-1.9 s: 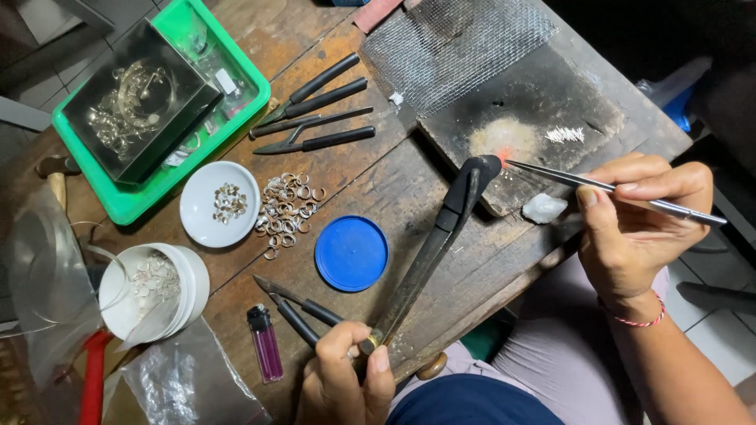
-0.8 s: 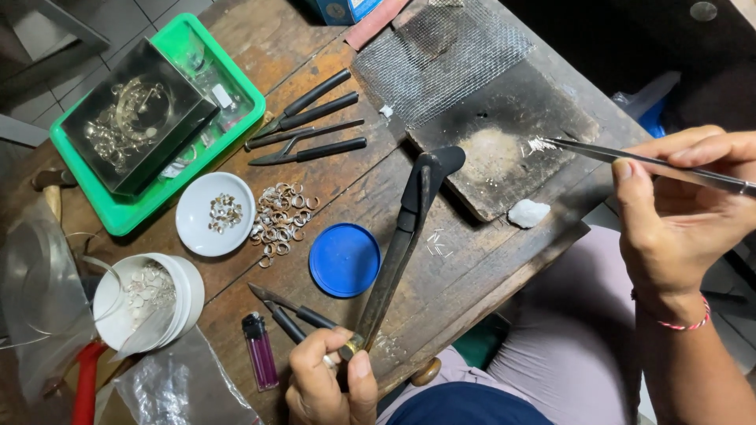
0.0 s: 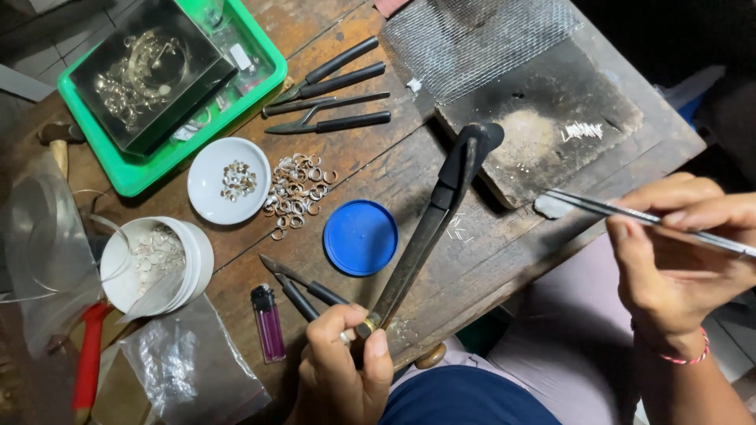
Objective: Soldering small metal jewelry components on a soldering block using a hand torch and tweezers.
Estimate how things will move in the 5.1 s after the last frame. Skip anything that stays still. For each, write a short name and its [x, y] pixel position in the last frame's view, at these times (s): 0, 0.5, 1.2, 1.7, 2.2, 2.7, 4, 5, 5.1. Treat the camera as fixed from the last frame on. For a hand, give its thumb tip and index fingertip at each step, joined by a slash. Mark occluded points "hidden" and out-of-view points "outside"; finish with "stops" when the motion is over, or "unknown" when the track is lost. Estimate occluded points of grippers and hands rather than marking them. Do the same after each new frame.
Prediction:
black hand torch with brass valve: [426, 231] [433, 233] stops
long steel tweezers: [652, 221] [578, 267] [555, 265] [544, 273] [573, 267] [552, 257] [648, 188] [677, 192] [693, 193]
tiny silver pin: hidden hidden hidden hidden hidden [461, 236] [536, 148] [559, 171] [572, 178]
left hand: [376, 341]/[358, 313] [381, 344]/[364, 316] [381, 342]/[362, 314] [383, 343]/[365, 314] [384, 344]/[363, 312] [388, 343]/[369, 314] stops
right hand: [622, 209]/[684, 228] [549, 265]/[594, 270] [523, 258]/[568, 271] [512, 265]/[548, 272] [534, 256]/[582, 266] [524, 265]/[560, 256] [620, 177]/[662, 192] [653, 185]/[694, 192] [669, 190]/[710, 191]

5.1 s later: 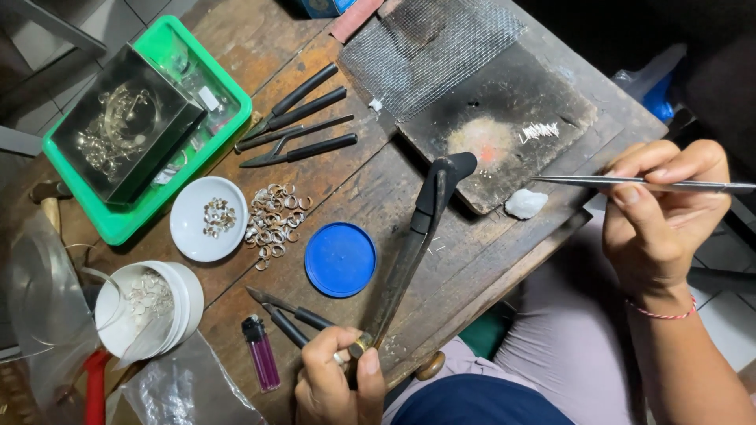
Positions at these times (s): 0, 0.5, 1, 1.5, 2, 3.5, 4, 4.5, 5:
black hand torch with brass valve: [410, 250] [406, 260] [398, 264] [409, 262] [406, 263] [384, 260] [392, 252] [401, 252] [405, 252]
long steel tweezers: [646, 183] [632, 188] [622, 188] [568, 204] [569, 203] [649, 150] [582, 255] [532, 262] [500, 268]
tiny silver pin: [532, 179] [521, 193] [511, 183] [464, 172] [464, 172] [527, 137] hidden hidden hidden
left hand: [368, 353]/[352, 336] [354, 364]/[343, 345] [338, 377]/[336, 359] [347, 374]/[345, 357] [345, 373]/[345, 355] [340, 369]/[327, 350] [343, 369]/[332, 348] [355, 372]/[335, 347] [358, 370]/[338, 345]
right hand: [623, 183]/[662, 180] [607, 191]/[647, 186] [602, 186]/[646, 187] [543, 195]/[582, 205] [544, 194]/[580, 205] [615, 137]/[671, 141] [540, 251]/[578, 251] [502, 267]/[532, 264] [486, 270]/[486, 273]

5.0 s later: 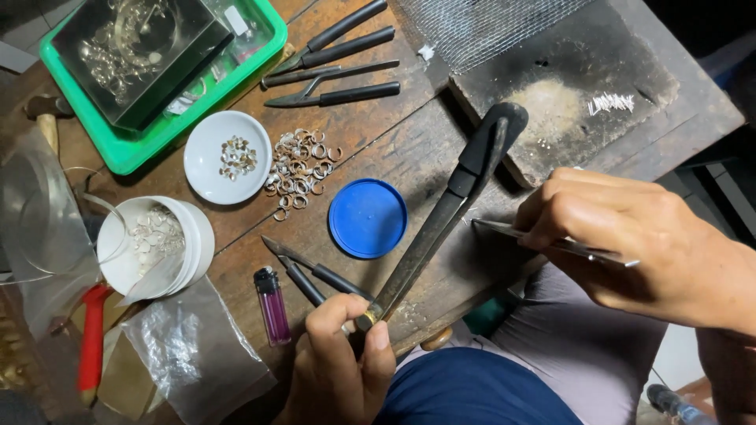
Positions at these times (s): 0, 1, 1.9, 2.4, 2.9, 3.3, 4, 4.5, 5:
black hand torch with brass valve: [441, 216] [429, 216] [442, 220] [407, 212] [421, 215] [434, 221] [449, 225] [432, 218] [449, 219]
long steel tweezers: [558, 242] [668, 174] [672, 171] [716, 183] [702, 183] [694, 172] [666, 173] [667, 172] [664, 167]
tiny silver pin: [474, 221] [549, 126] [551, 127] [590, 161] [576, 170] [566, 136] [545, 134] [545, 132] [545, 125]
left hand: [378, 333]/[358, 305] [377, 321]/[359, 303] [387, 324]/[364, 301] [368, 323]/[342, 305] [373, 322]/[354, 305] [376, 327]/[363, 309] [391, 328]/[377, 306] [381, 324]/[363, 304] [393, 323]/[379, 305]
right hand: [542, 243]/[538, 247] [639, 163]/[689, 179] [642, 159]/[692, 175] [692, 179]/[741, 184] [677, 182]/[726, 186] [670, 162]/[723, 174] [637, 163]/[689, 177] [640, 161]/[690, 175] [635, 155]/[686, 171]

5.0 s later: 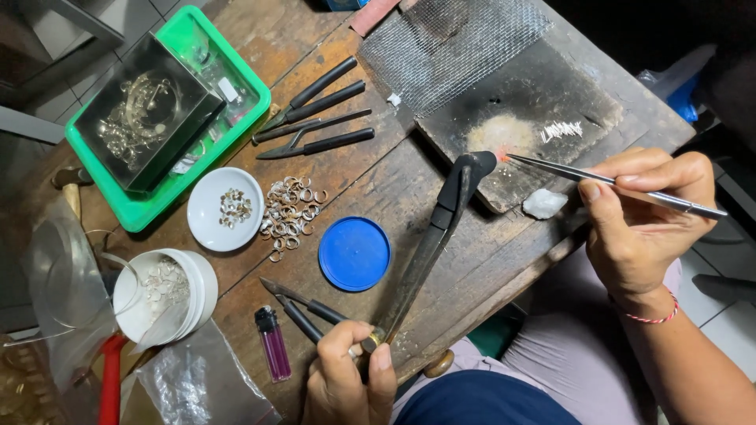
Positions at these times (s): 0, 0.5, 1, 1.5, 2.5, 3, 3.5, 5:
black hand torch with brass valve: [428, 248] [432, 249] [397, 244] [401, 244] [423, 245] [423, 241] [425, 240] [420, 247]
long steel tweezers: [617, 184] [617, 183] [620, 181] [666, 162] [555, 264] [539, 261] [554, 267] [610, 186]
tiny silver pin: [506, 155] [505, 156] [507, 154] [545, 133] hidden hidden hidden hidden
tiny silver pin: hidden hidden hidden hidden hidden hidden [458, 233] [509, 142]
left hand: [381, 351]/[369, 334] [383, 350]/[372, 334] [365, 354]/[345, 334] [365, 355]/[348, 335] [378, 363]/[360, 336] [374, 361]/[358, 334] [378, 362]/[356, 332] [375, 350]/[363, 335]
right hand: [590, 175]/[636, 187] [592, 174]/[636, 187] [595, 172]/[639, 182] [635, 148]/[687, 159] [524, 263]/[558, 268] [505, 256]/[539, 261] [521, 258]/[556, 265] [589, 177]/[626, 190]

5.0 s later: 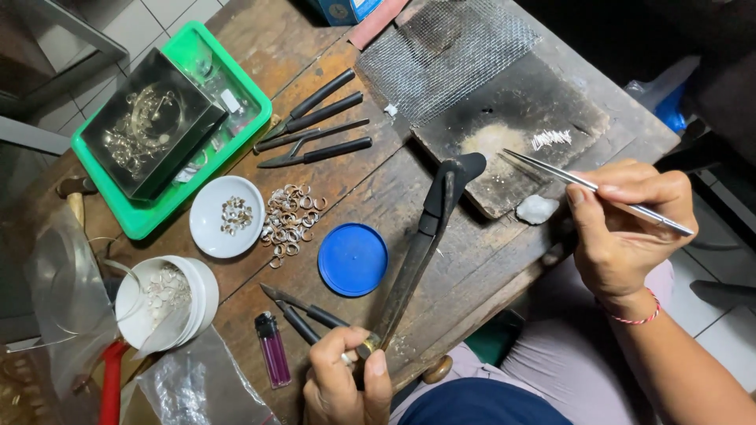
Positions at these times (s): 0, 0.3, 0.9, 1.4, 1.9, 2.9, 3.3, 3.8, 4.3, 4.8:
black hand torch with brass valve: [418, 251] [420, 253] [424, 252] [426, 253] [423, 254] [425, 266] [413, 262] [435, 262] [439, 259] [425, 256]
long steel tweezers: [599, 191] [606, 194] [604, 196] [604, 195] [650, 207] [629, 192] [636, 192] [625, 192] [624, 193] [652, 192]
tiny silver pin: [502, 150] [508, 153] [499, 162] [499, 164] [543, 191] [519, 173] [525, 173] [514, 171] [513, 172] [542, 180]
left hand: [375, 353]/[363, 339] [376, 356]/[362, 340] [379, 352]/[365, 334] [382, 352]/[366, 331] [381, 355]/[365, 336] [372, 363]/[361, 347] [364, 362]/[349, 347] [383, 359]/[369, 339] [388, 353]/[373, 334] [379, 355]/[364, 338]
right hand: [579, 183]/[614, 195] [585, 183]/[622, 197] [581, 188]/[621, 199] [581, 186]/[620, 198] [627, 204]/[671, 208] [606, 188]/[649, 195] [612, 186]/[659, 194] [601, 185]/[645, 193] [600, 188]/[642, 196] [626, 194]/[670, 192]

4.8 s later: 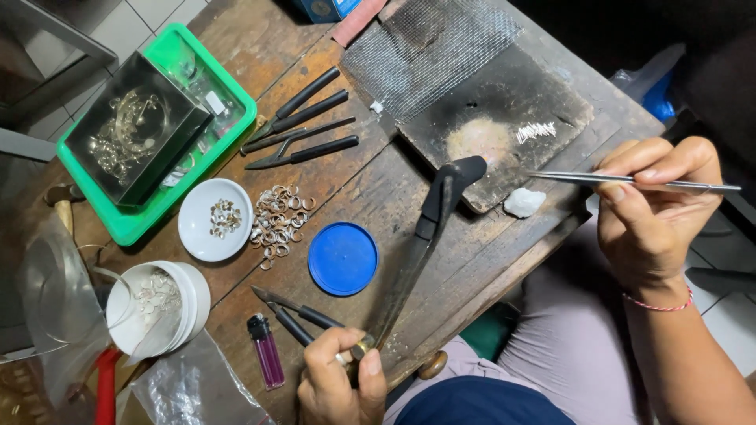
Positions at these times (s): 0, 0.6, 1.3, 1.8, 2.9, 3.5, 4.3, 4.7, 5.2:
black hand torch with brass valve: [413, 253] [397, 254] [355, 263] [382, 265] [412, 260] [412, 257] [416, 261] [400, 260] [413, 261]
long steel tweezers: [634, 182] [643, 192] [603, 183] [595, 188] [584, 200] stops
tiny silver pin: [527, 174] [532, 202] [499, 151] [492, 157] [483, 171] stops
left hand: [369, 353]/[355, 337] [360, 354]/[339, 340] [322, 368]/[303, 362] [327, 372]/[307, 356] [357, 365]/[346, 342] [357, 362]/[347, 341] [360, 366]/[347, 340] [351, 363]/[336, 346] [361, 362]/[349, 344]
right hand: [609, 185]/[652, 181] [622, 200]/[659, 192] [583, 176]/[623, 189] [571, 184]/[609, 192] [561, 195]/[600, 204] stops

